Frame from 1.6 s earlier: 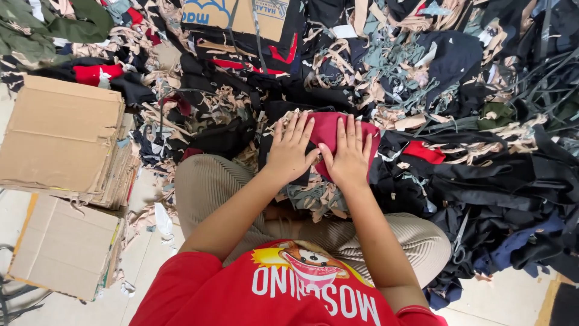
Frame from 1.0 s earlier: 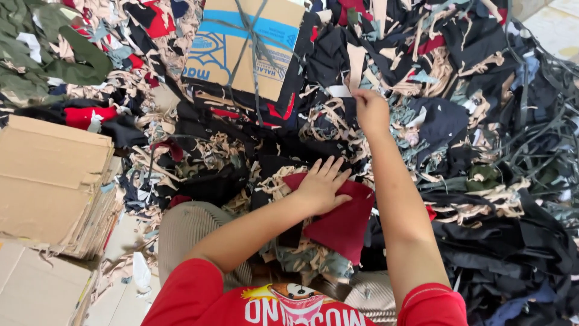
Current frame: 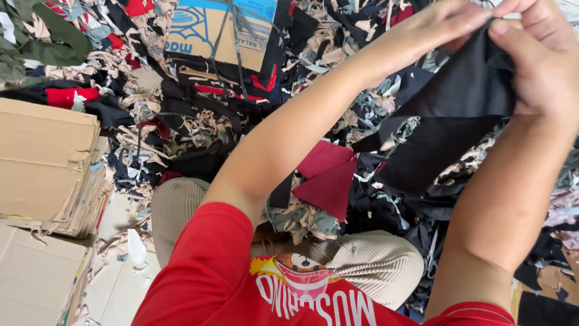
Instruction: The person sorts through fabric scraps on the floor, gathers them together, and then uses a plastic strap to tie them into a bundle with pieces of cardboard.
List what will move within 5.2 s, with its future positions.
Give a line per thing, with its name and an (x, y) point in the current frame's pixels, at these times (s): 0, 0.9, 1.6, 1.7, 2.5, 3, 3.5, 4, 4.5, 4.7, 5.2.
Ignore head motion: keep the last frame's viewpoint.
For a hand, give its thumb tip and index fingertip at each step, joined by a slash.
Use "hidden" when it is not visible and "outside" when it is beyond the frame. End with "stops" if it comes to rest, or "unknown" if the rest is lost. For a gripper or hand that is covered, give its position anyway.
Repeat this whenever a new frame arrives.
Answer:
long tapered black fabric piece: (463, 83) (398, 61) (433, 70) (439, 96) (286, 158) (279, 159) (267, 164) (276, 141) (276, 145) (276, 145) (267, 126)
narrow black fabric strip: (432, 152) (475, 133) (399, 149) (369, 177) hidden hidden hidden hidden hidden hidden hidden
left hand: (476, 17)/outside (462, 18)/(474, 7) (444, 41)/(432, 16) (452, 63)/(472, 30) (287, 235)/(289, 223) (276, 256)/(276, 245) (264, 239)/(268, 237) (254, 166)/(274, 168) (271, 186)/(265, 176) (270, 179)/(266, 179) (339, 135)/(339, 130)
right hand: (492, 26)/(500, 14) (546, 70)/(552, 32) (537, 19)/outside (537, 36)/outside (277, 105)/(280, 98) (280, 105)/(281, 101) (279, 132)/(273, 130) (273, 195)/(265, 183) (292, 136)/(298, 133) (300, 140)/(302, 130) (347, 121)/(347, 118)

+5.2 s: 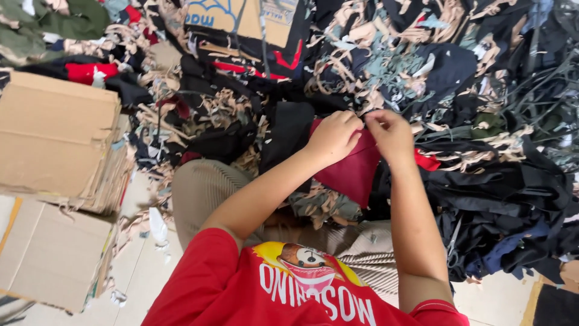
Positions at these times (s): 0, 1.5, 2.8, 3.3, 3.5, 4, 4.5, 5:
slate navy fabric piece: (448, 72) (438, 93) (405, 142) (316, 154) (305, 156) (305, 152) (299, 146) (312, 130)
left hand: (359, 134)/(358, 130) (399, 70)/(409, 74) (359, 168)/(353, 172) (301, 191)/(299, 177) (286, 193)/(285, 181) (284, 199)/(289, 186) (279, 203)/(281, 196) (275, 189)/(271, 193)
right hand: (367, 119)/(367, 115) (492, 89)/(493, 90) (438, 97)/(444, 104) (327, 115)/(328, 111) (323, 116)/(322, 112) (322, 115)/(325, 107) (311, 109)/(316, 102) (330, 104)/(332, 96)

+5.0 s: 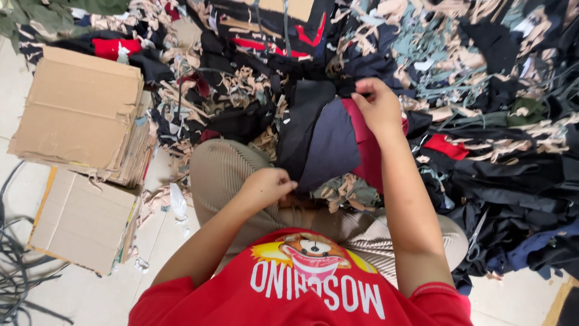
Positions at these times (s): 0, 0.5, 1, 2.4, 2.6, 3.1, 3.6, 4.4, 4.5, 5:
dark navy triangular fabric piece: (371, 65) (371, 65) (379, 57) (360, 129) (374, 142) (357, 164) (349, 172) (337, 188) stops
left hand: (293, 184)/(288, 188) (347, 134)/(343, 105) (375, 72)/(379, 34) (357, 149)/(358, 146) (367, 164)/(370, 153) (316, 167)/(325, 158) (306, 171)/(318, 160) (346, 176)/(351, 147) (342, 175)/(348, 148) (357, 141)/(357, 119)
right hand: (355, 95)/(358, 86) (389, 85)/(385, 81) (400, 48)/(392, 40) (394, 146)/(385, 149) (386, 116)/(391, 112) (399, 179)/(420, 169) (393, 193)/(398, 185) (332, 178)/(357, 145) (331, 178)/(355, 146) (360, 100)/(359, 93)

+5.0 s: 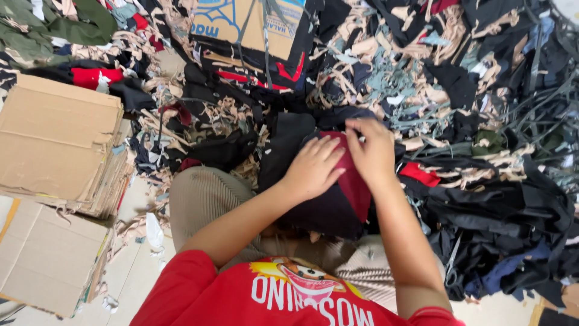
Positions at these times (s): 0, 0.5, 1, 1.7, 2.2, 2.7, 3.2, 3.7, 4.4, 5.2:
wide black fabric strip: hidden (326, 20) outside (499, 100) (495, 212) (446, 291) (388, 226) (385, 220) (349, 232) (349, 232)
left hand: (345, 171)/(344, 149) (338, 149)/(341, 137) (333, 52)/(336, 42) (449, 60)/(473, 56) (404, 102)/(389, 116) (385, 116)/(386, 137) (374, 150)/(371, 147) (377, 146)/(386, 142) (377, 182)/(384, 161) (368, 124)/(368, 120)
right hand: (346, 131)/(345, 124) (330, 53)/(332, 47) outside (525, 70)/(518, 41) (496, 92)/(496, 80) (400, 222)/(398, 222) (354, 245)/(353, 242) (346, 245)/(346, 240) (312, 242)/(342, 205) (403, 78)/(404, 74)

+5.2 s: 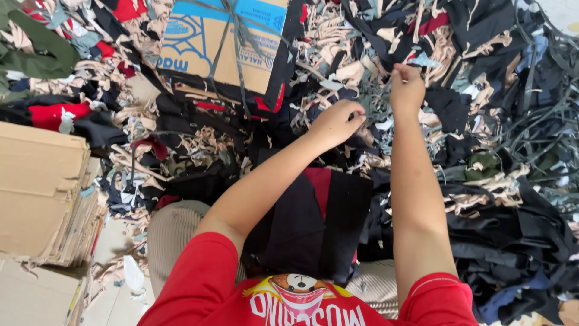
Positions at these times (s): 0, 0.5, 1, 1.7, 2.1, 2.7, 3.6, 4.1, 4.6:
rectangular black fabric piece: hidden (414, 42) (475, 101) (456, 125) (512, 100) (457, 168) (323, 182) (330, 186) (332, 150)
left hand: (363, 117)/(364, 113) (333, 119)/(338, 119) (427, 101)/(430, 80) (446, 110)/(458, 79) (452, 121)/(458, 74) (464, 134)/(479, 100) (313, 142)/(308, 128) (310, 169)/(311, 157) (306, 129)/(307, 110)
right hand: (397, 71)/(397, 66) (463, 42)/(472, 31) (527, 57)/(551, 53) (481, 95)/(488, 81) (547, 79)/(535, 68) (483, 125)/(497, 81) (363, 174)/(369, 173) (373, 172)/(378, 167) (371, 149)/(379, 142)

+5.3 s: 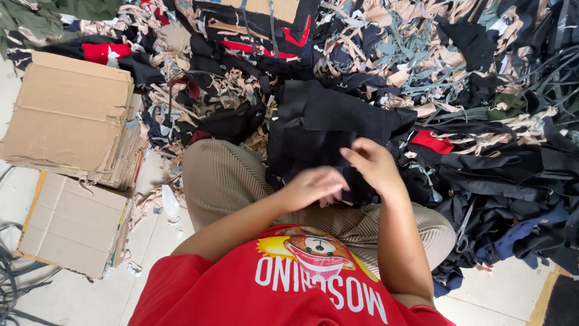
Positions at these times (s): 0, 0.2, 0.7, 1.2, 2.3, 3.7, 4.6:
rectangular black fabric piece: (318, 147) (318, 147) (332, 135) (344, 136) stops
bunch of black fabric scraps: hidden hidden (399, 115) (399, 115) (399, 115) (417, 129) (436, 139)
left hand: (340, 185)/(346, 184) (287, 147)/(337, 143) (293, 122)/(290, 113) (313, 122)/(319, 105) (344, 136)/(349, 112) (336, 150)/(338, 119) (359, 162)/(366, 133)
right hand: (345, 148)/(349, 150) (325, 128)/(328, 134) (377, 143)/(381, 143) (374, 133)/(381, 120) (344, 135)/(362, 114) (428, 132)/(427, 129) (498, 148)/(521, 122)

